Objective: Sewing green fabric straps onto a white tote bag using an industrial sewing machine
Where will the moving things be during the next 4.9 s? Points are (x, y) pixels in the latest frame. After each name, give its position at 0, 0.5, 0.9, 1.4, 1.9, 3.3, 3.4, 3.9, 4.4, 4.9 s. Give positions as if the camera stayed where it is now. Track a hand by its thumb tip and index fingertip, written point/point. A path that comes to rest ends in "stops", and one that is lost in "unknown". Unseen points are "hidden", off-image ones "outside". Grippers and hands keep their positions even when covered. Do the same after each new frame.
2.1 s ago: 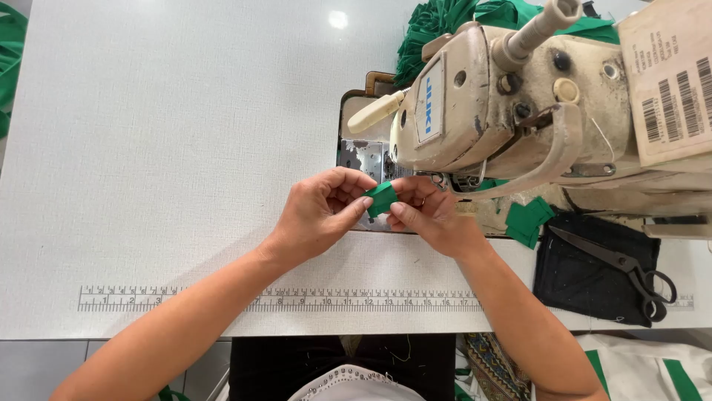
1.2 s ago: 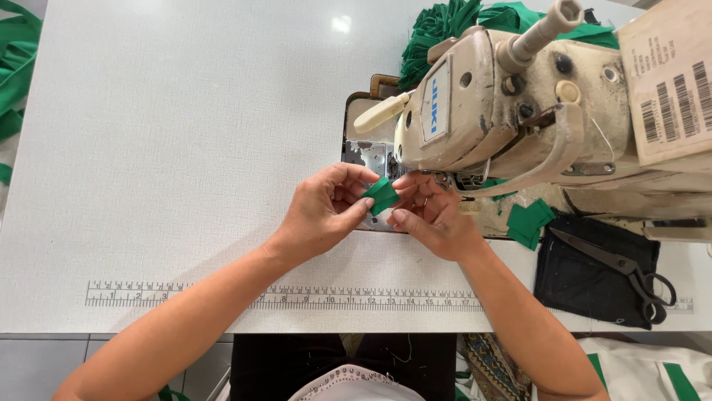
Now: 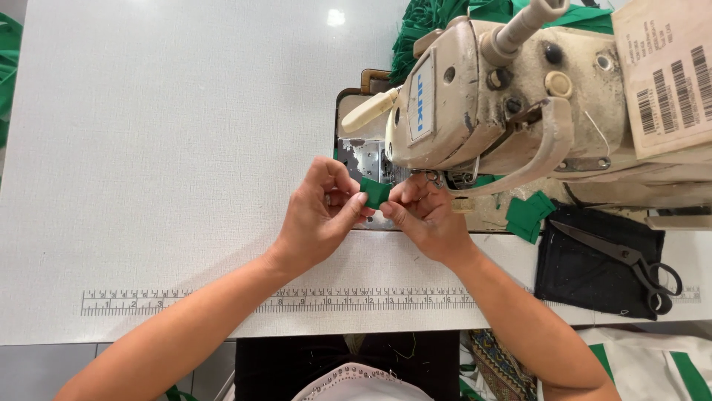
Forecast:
small green fabric piece: (375, 193) (374, 188) (375, 194) (377, 197) (378, 196) (384, 206) (383, 205) (383, 212) (381, 212) (377, 204)
left hand: (363, 196)/(354, 187) (369, 201)/(369, 177) (367, 204)/(375, 187) (369, 202)/(378, 191) (372, 200)/(377, 190) (374, 212)/(374, 210) (372, 210)/(373, 210) (375, 214)/(374, 215) (373, 209)/(368, 208) (367, 199)/(367, 187)
right hand: (388, 208)/(398, 195) (383, 204)/(384, 179) (382, 203)/(383, 179) (389, 197)/(389, 190) (395, 193)/(390, 185) (381, 219)/(382, 200) (385, 217)/(385, 201) (390, 220)/(392, 208) (391, 211)/(397, 201) (382, 203)/(385, 195)

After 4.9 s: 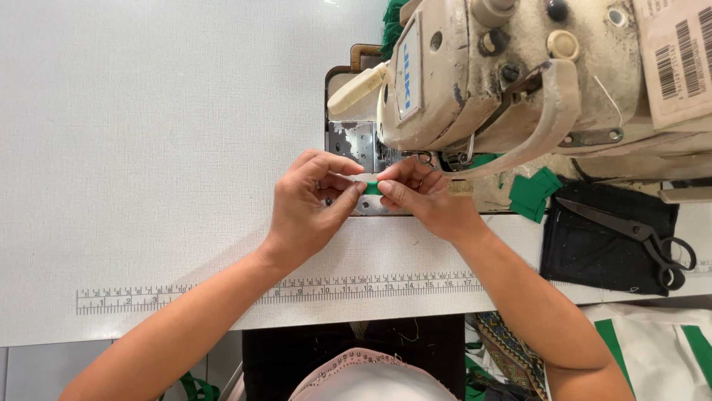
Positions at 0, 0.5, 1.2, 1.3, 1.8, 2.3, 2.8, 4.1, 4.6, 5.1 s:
small green fabric piece: (372, 188) (372, 183) (374, 181) (374, 181) (375, 180) (376, 173) (380, 164) (378, 151) stops
left hand: (360, 184)/(359, 171) (360, 180)/(367, 180) (367, 184)/(361, 187) (369, 180)/(363, 186) (364, 180)/(362, 183) (363, 176)/(364, 177) (367, 161)/(366, 165) (364, 149)/(359, 156) stops
right hand: (378, 187)/(381, 178) (379, 182)/(376, 177) (379, 177)/(374, 173) (381, 177)/(375, 172) (387, 188)/(381, 185) (388, 190)/(379, 175) (391, 142)/(424, 158) (427, 173)/(427, 170) (422, 191)/(422, 190) (424, 195)/(425, 194)

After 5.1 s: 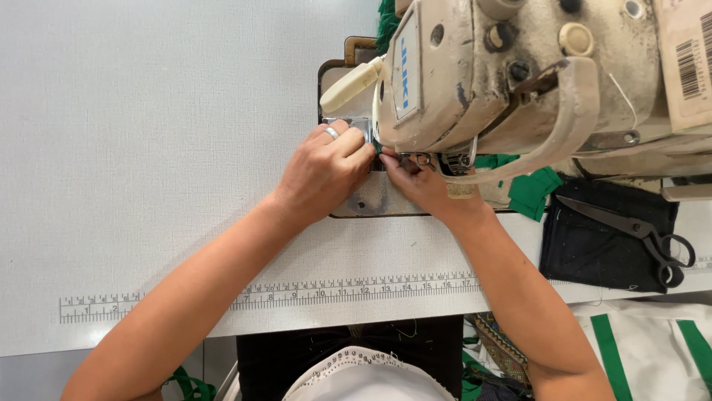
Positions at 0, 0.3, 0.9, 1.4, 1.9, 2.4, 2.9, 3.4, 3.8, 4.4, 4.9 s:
small green fabric piece: (377, 148) (379, 147) (376, 147) (378, 148) (378, 147) (379, 146) (379, 147) (380, 151) (379, 154) (375, 159) (373, 162)
left hand: (370, 148)/(361, 158) (363, 160)/(359, 169) (365, 146)/(359, 153) (367, 159)/(364, 165) (368, 148)/(363, 151) (368, 149)/(363, 154) (367, 171)/(362, 170) (373, 172)/(360, 166) (364, 180)/(365, 167) (360, 184)/(370, 169) (360, 192)/(367, 181)
right hand: (424, 193)/(425, 192) (424, 191)/(425, 191) (428, 193)/(430, 193) (436, 192)/(437, 194) (441, 191)/(443, 194) (448, 191)/(450, 196) (459, 164)/(463, 173) (484, 176)/(488, 186) (417, 159)/(429, 122) (416, 147)/(426, 146) (402, 146)/(409, 141)

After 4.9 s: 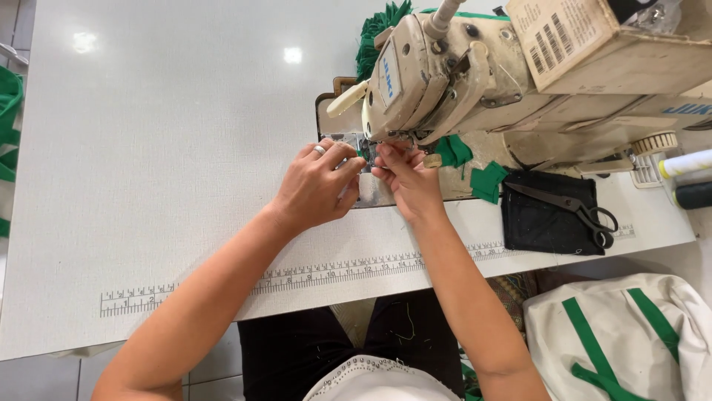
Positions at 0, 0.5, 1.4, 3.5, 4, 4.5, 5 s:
left hand: (356, 179)/(360, 169) (358, 179)/(362, 171) (409, 242)/(409, 238) (353, 158)/(354, 156) (355, 155)/(355, 154) stops
right hand: (382, 148)/(386, 145) (402, 140)/(394, 141) (450, 254)/(444, 253) unknown

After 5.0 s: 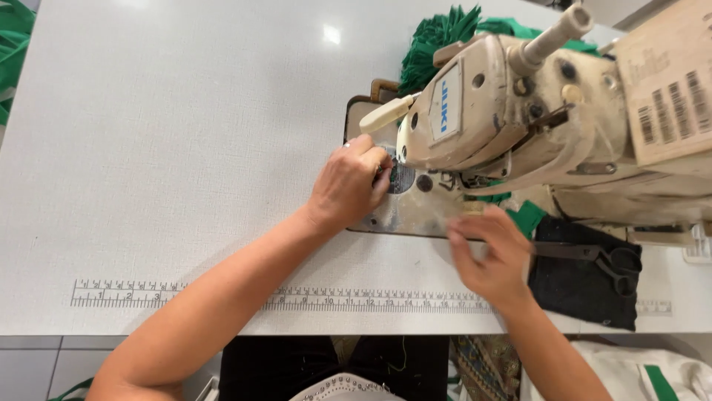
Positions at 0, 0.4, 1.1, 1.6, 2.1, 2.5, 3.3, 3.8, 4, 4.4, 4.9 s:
left hand: (385, 168)/(383, 167) (387, 170)/(385, 169) (385, 166)/(384, 168) (386, 167)/(387, 166) (386, 166)/(387, 166) (387, 165)/(386, 166) (388, 167)/(386, 167) (387, 172)/(388, 164) (389, 172)/(389, 173) (404, 222)/(398, 223) (384, 165)/(390, 151)
right hand: (490, 230)/(481, 230) (407, 179)/(426, 186) (409, 176)/(426, 184) (408, 174)/(426, 186) (408, 172)/(425, 187) (407, 182)/(424, 182) (407, 178)/(417, 177) (412, 175)/(428, 171) (424, 177)/(443, 190) (413, 200)/(401, 185) (415, 199)/(412, 180)

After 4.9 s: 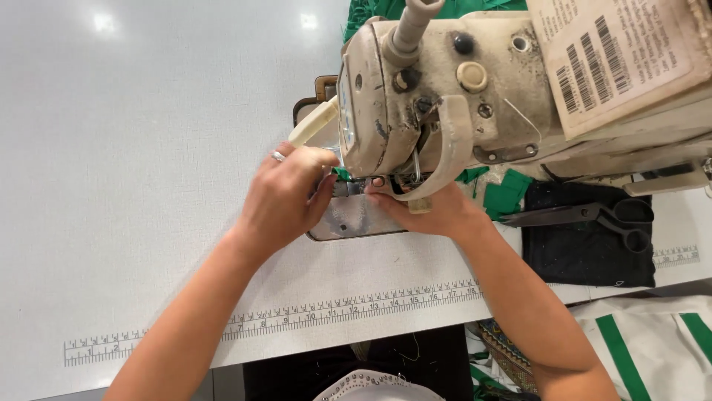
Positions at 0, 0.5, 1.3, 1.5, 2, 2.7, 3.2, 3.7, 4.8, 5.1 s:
small green fabric piece: (342, 174) (355, 175) (357, 176) (357, 177) (353, 178) (348, 178) (347, 178) (350, 178) (350, 174) (346, 171)
left hand: (334, 177)/(336, 162) (343, 177)/(343, 178) (343, 181)/(338, 188) (343, 184)/(340, 192) (340, 191)/(339, 196) (343, 198)/(343, 190) (345, 204)/(340, 190) (343, 207)/(338, 194) (338, 195)/(330, 191) (339, 194)/(329, 188)
right hand: (379, 201)/(375, 181) (421, 160)/(418, 165) (393, 177)/(398, 171) (379, 185)/(391, 183) (363, 192)/(360, 183) (370, 190)/(361, 174) (372, 181)/(370, 172) (355, 159)/(355, 150) (563, 175)/(567, 172) (626, 185)/(628, 177)

